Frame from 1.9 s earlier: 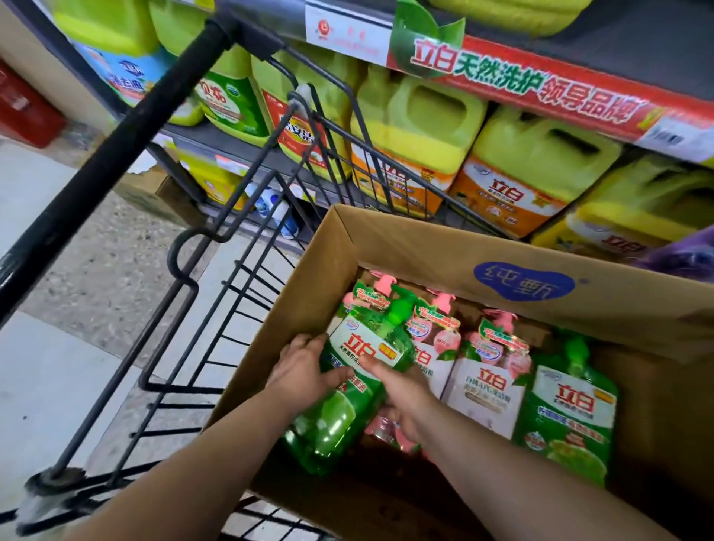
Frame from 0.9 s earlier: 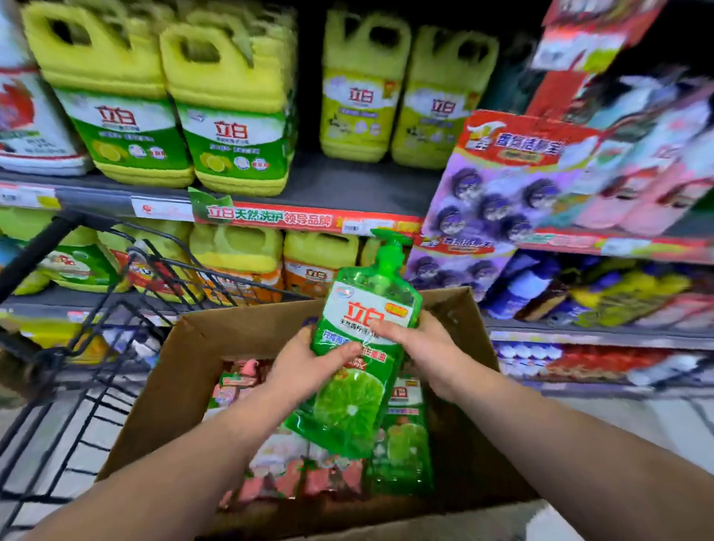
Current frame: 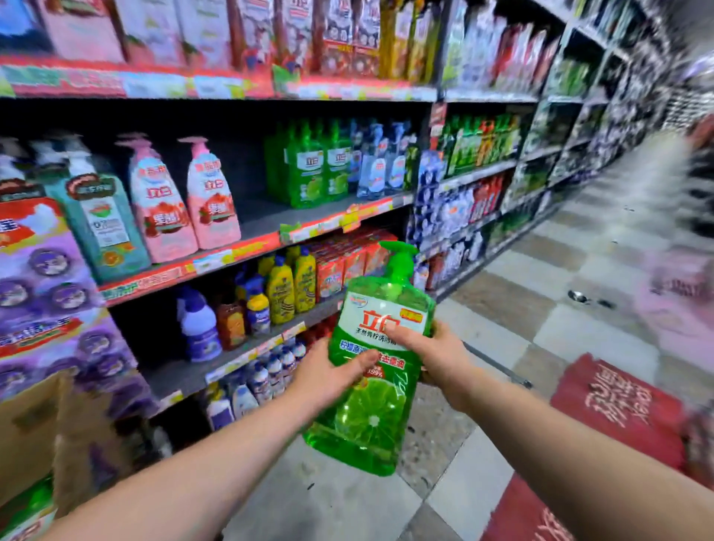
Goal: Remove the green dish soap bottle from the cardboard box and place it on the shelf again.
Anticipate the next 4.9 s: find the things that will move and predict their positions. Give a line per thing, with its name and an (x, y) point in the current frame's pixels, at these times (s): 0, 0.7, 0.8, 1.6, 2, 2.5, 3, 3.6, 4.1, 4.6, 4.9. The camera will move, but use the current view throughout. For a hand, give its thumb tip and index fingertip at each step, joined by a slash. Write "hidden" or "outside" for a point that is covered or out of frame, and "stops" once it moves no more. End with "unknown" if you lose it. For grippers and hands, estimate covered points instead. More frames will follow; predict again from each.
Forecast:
green lime dish soap pump bottle: (374, 368) (416, 277) (415, 268) (360, 217) (340, 183) (334, 192) (334, 192) (332, 190) (329, 193) (329, 193) hidden
left hand: (379, 355)/(365, 350) (418, 248)/(403, 247) (420, 238)/(404, 239) (374, 190)/(362, 191) (351, 169)/(337, 166) (347, 182)/(330, 175) (348, 183)/(329, 176) (348, 182)/(332, 178) (330, 208)/(309, 205) (309, 274)/(275, 272) (278, 385)/(220, 402)
right hand: (382, 329)/(388, 326) (422, 229)/(431, 226) (423, 220)/(432, 219) (375, 177)/(374, 175) (354, 157)/(355, 144) (350, 167)/(352, 155) (349, 164)/(353, 150) (353, 162)/(356, 146) (345, 185)/(329, 166) (316, 245)/(289, 232) (286, 340)/(240, 327)

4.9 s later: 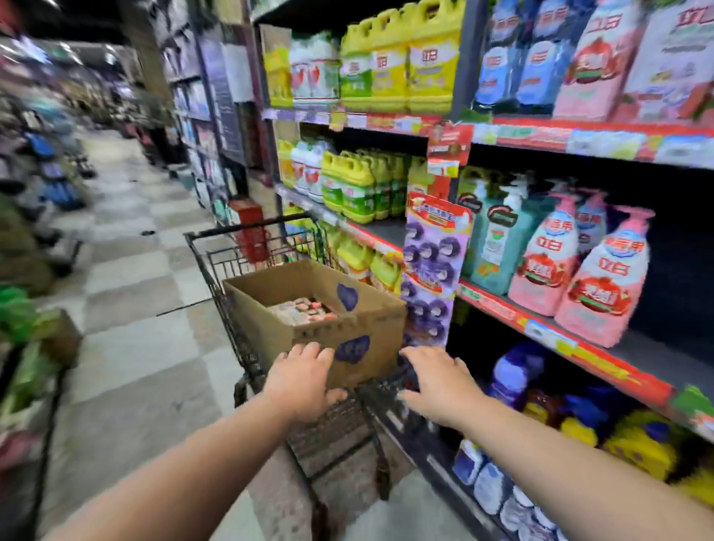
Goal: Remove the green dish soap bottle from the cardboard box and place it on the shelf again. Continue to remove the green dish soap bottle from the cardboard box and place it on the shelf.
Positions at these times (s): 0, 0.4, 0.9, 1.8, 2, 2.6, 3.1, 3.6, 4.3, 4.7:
green lime dish soap pump bottle: hidden hidden (322, 342) (322, 342) (322, 342) (327, 347) (324, 345) (318, 306) (339, 273) (398, 396)
left hand: (347, 389)/(330, 347) (265, 369)/(251, 343) (261, 301)/(254, 279) (318, 318)/(326, 310) (316, 328)/(325, 323) (317, 344)/(332, 337) (317, 340)/(328, 338) (317, 307)/(323, 309) (347, 276)/(350, 276) (398, 396)/(418, 397)
right hand: (394, 388)/(399, 345) (313, 365)/(320, 332) (304, 300)/(313, 285) (335, 322)/(349, 323) (329, 333)/(349, 337) (335, 340)/(340, 349) (329, 333)/(339, 348) (319, 293)/(339, 307) (352, 265)/(362, 267) (420, 375)/(448, 392)

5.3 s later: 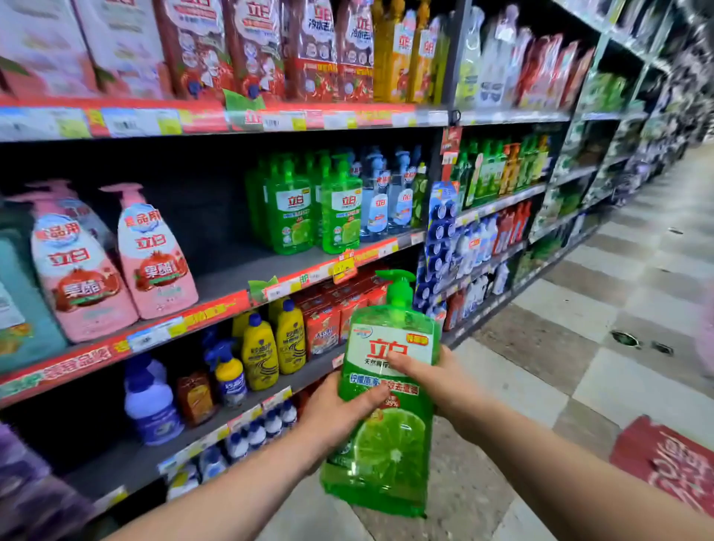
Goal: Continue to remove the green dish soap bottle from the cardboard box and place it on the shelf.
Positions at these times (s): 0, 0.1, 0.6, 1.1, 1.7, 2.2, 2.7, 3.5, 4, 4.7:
green lime dish soap pump bottle: (385, 404) (386, 370) (347, 259) (311, 211) stops
left hand: (388, 386)/(375, 377) (388, 358)/(375, 351) (346, 253)/(336, 254) (315, 221)/(292, 213) (310, 233)/(284, 224) (312, 232)/(286, 226) (311, 233)/(286, 225) (254, 292)/(214, 280) outside unknown
right hand: (383, 359)/(389, 351) (383, 335)/(390, 328) (342, 239)/(349, 232) (310, 201)/(319, 180) (313, 192)/(308, 178) (317, 195)/(310, 178) (317, 194)/(308, 177) (274, 260)/(249, 239) outside unknown

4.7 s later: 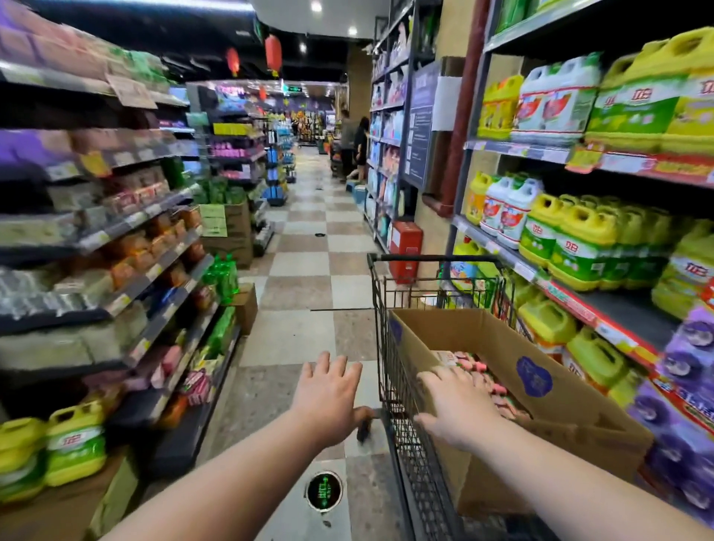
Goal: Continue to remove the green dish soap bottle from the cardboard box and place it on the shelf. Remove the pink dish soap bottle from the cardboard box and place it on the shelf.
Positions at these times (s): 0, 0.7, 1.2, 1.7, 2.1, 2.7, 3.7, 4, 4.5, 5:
pink peach dish soap pump bottle: hidden (475, 408) (475, 408) (475, 408) (473, 408) (480, 393) (587, 378) outside outside hidden
left hand: (372, 404)/(357, 357) (460, 347)/(457, 321) (474, 364)/(480, 351) (466, 402)/(480, 391) (468, 403)/(479, 396) (477, 391)/(483, 397) (587, 376)/(601, 372) outside outside unknown
right hand: (410, 410)/(415, 368) (498, 370)/(509, 354) (498, 387)/(516, 389) (477, 408)/(493, 425) (481, 400)/(481, 412) (488, 382)/(493, 389) (610, 370)/(619, 379) outside outside unknown

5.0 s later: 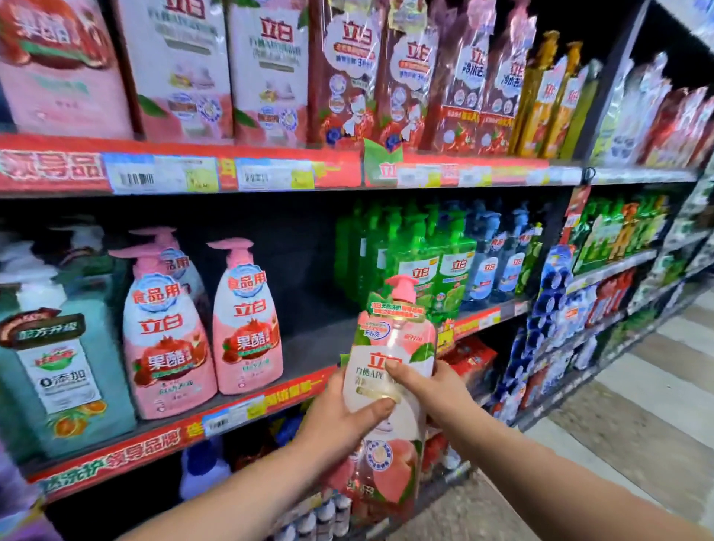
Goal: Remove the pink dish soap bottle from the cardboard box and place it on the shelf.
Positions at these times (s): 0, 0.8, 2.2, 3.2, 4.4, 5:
pink peach dish soap pump bottle: (384, 396) (331, 289) (301, 279) (302, 277) (308, 287) (308, 287)
left hand: (395, 403)/(370, 375) (344, 311)/(305, 286) (268, 290)/(246, 258) (274, 296)/(250, 262) (317, 399)/(285, 339) outside
right hand: (383, 368)/(389, 367) (333, 299)/(335, 280) (302, 286)/(308, 262) (304, 283)/(310, 268) (372, 382)/(366, 329) outside/(334, 538)

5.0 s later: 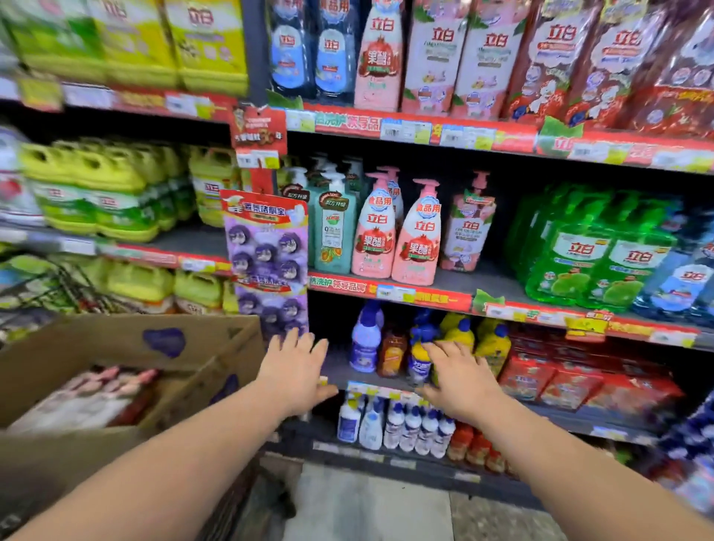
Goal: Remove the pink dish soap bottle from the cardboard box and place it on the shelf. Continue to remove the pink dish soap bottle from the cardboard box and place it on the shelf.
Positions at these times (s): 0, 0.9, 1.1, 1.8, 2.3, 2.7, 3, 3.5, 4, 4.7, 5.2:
pink peach dish soap pump bottle: (109, 407) (109, 407) (109, 407) (109, 407) (109, 407) (96, 419) (94, 420) (82, 398) (66, 351) (104, 389) outside
left hand: (339, 385)/(325, 332) outside outside (24, 381)/(36, 355) (72, 412)/(88, 394) (82, 415)/(99, 390) (81, 420)/(100, 397) (76, 398)/(84, 397) (61, 351)/(60, 344) (78, 382)/(118, 369) outside
right hand: (413, 383)/(422, 337) (21, 427)/(51, 371) (20, 416)/(47, 368) (94, 391)/(126, 376) (97, 412)/(132, 412) (104, 402)/(119, 416) (101, 406)/(106, 413) (91, 379)/(99, 388) (76, 330)/(85, 335) (99, 352)/(122, 368) outside

